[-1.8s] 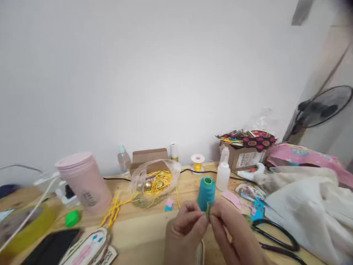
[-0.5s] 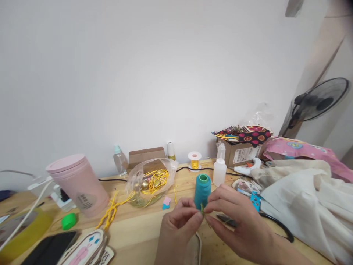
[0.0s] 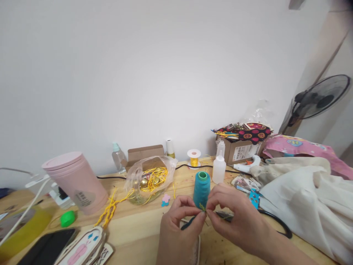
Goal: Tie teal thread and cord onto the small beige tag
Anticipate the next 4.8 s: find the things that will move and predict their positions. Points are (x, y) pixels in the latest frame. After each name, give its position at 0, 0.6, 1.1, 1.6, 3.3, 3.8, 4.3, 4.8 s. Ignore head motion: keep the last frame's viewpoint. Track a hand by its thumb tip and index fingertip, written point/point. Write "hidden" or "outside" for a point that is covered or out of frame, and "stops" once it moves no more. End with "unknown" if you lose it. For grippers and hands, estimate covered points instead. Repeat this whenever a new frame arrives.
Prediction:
teal cord piece tied with green thread: (199, 213) (204, 214) (203, 214) (202, 212) (197, 228) (194, 224) (191, 219) (191, 208)
left hand: (205, 213)/(208, 218) (204, 216)/(206, 222) (204, 215)/(205, 222) (204, 214)/(206, 219) (200, 220)/(199, 218) unknown
right hand: (212, 209)/(210, 217) (208, 212)/(210, 223) (208, 214)/(210, 222) (210, 209)/(211, 218) (240, 178)/(248, 191) (234, 167)/(231, 182) (209, 171)/(204, 170) (209, 169)/(207, 174)

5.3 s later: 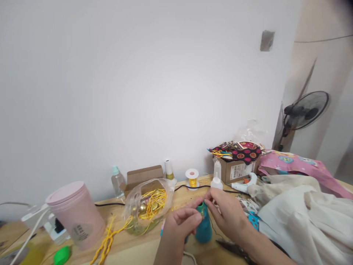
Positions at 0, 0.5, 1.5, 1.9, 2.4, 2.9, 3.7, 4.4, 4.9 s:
teal cord piece tied with green thread: (195, 219) (206, 209) (194, 257) (195, 260) (190, 233) (201, 224) (195, 242) (170, 254) (186, 245)
large black-handled scissors: (242, 252) (242, 252) (242, 252) (242, 252) (242, 252) (242, 252) (242, 252) (221, 245) (205, 239)
left hand: (201, 214)/(203, 223) (209, 209)/(211, 215) (198, 250)/(199, 249) (197, 256)/(199, 262) (195, 226)/(197, 233) (203, 221)/(209, 224) (199, 237)/(202, 243) (172, 233)/(171, 235) (187, 245)/(188, 248)
right hand: (207, 199)/(207, 205) (210, 197)/(208, 203) (215, 229)/(210, 226) (214, 230)/(211, 235) (212, 198)/(209, 196) (209, 200)/(207, 206) (240, 227)/(241, 234) unknown

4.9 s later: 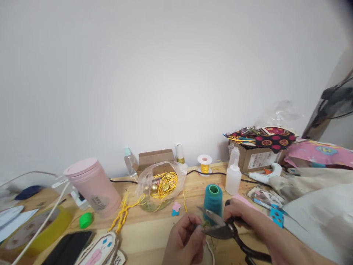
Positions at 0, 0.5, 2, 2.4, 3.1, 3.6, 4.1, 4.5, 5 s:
teal cord piece tied with green thread: (200, 229) (198, 222) (193, 232) (198, 235) (205, 246) (200, 244) stops
large black-handled scissors: (234, 234) (235, 215) (236, 221) (235, 222) (236, 231) (235, 231) (236, 230) stops
left hand: (202, 229)/(202, 231) (197, 218)/(196, 224) (203, 228)/(198, 234) (202, 231)/(197, 238) (205, 248)/(205, 247) (206, 250)/(201, 243) (201, 245)/(200, 242) (200, 247)/(198, 244) (203, 248)/(198, 245)
right hand: (239, 258)/(223, 222) (244, 217)/(227, 205) (245, 226)/(226, 213) (241, 224)/(225, 212) (241, 231)/(227, 223) (243, 234)/(227, 224) (244, 235)/(228, 224) (244, 233)/(227, 221) (249, 233)/(228, 221)

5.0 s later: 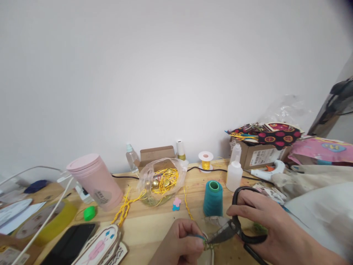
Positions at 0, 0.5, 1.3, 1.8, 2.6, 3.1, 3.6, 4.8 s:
teal cord piece tied with green thread: (200, 238) (198, 239) (194, 233) (196, 227) (201, 235) (206, 232) (197, 232) (201, 234)
large black-handled scissors: (237, 225) (239, 226) (248, 240) (238, 256) outside stops
left hand: (202, 242)/(198, 239) (204, 245)/(198, 241) (193, 237)/(192, 236) (195, 229)/(192, 230) (203, 238)/(197, 236) (205, 233)/(196, 240) (209, 229)/(201, 239) (217, 235)/(208, 236)
right hand: (249, 229)/(228, 217) (255, 228)/(229, 216) (267, 244)/(239, 230) (249, 257)/(237, 249) (209, 231)/(204, 238) (213, 229)/(206, 234) (216, 231)/(214, 237) (218, 231)/(216, 239)

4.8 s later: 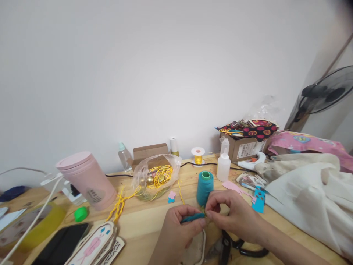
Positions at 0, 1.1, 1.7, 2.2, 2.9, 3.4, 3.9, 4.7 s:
left hand: (209, 216)/(201, 219) (197, 205)/(187, 220) (200, 210)/(190, 225) (206, 213)/(203, 219) (203, 210)/(201, 216) (205, 214)/(202, 218) (204, 209)/(200, 217) (201, 208)/(198, 215)
right hand: (210, 213)/(208, 220) (206, 207)/(204, 212) (207, 210)/(203, 215) (208, 211)/(207, 216) (207, 211)/(203, 214) (209, 206)/(205, 211) (208, 211)/(204, 216) (207, 209)/(204, 218)

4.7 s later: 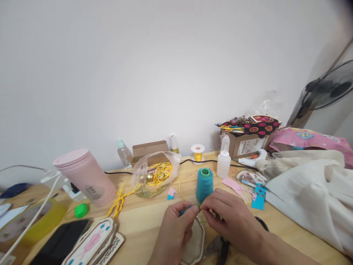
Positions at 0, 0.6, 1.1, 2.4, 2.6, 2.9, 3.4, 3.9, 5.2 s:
teal cord piece tied with green thread: (190, 211) (195, 216) (193, 215) (194, 217) (193, 214) (193, 214) (195, 214) (201, 213) (194, 213)
left hand: (200, 206)/(196, 212) (209, 216)/(202, 221) (207, 211)/(200, 220) (205, 214)/(198, 221) (204, 212)/(197, 220) (205, 211)/(200, 218) (206, 210)/(201, 218) (204, 213)/(199, 220) (207, 210)/(201, 216)
right hand: (206, 207)/(203, 215) (209, 204)/(210, 212) (207, 212)/(204, 219) (205, 209)/(208, 223) (205, 208)/(202, 217) (208, 213)/(205, 214) stops

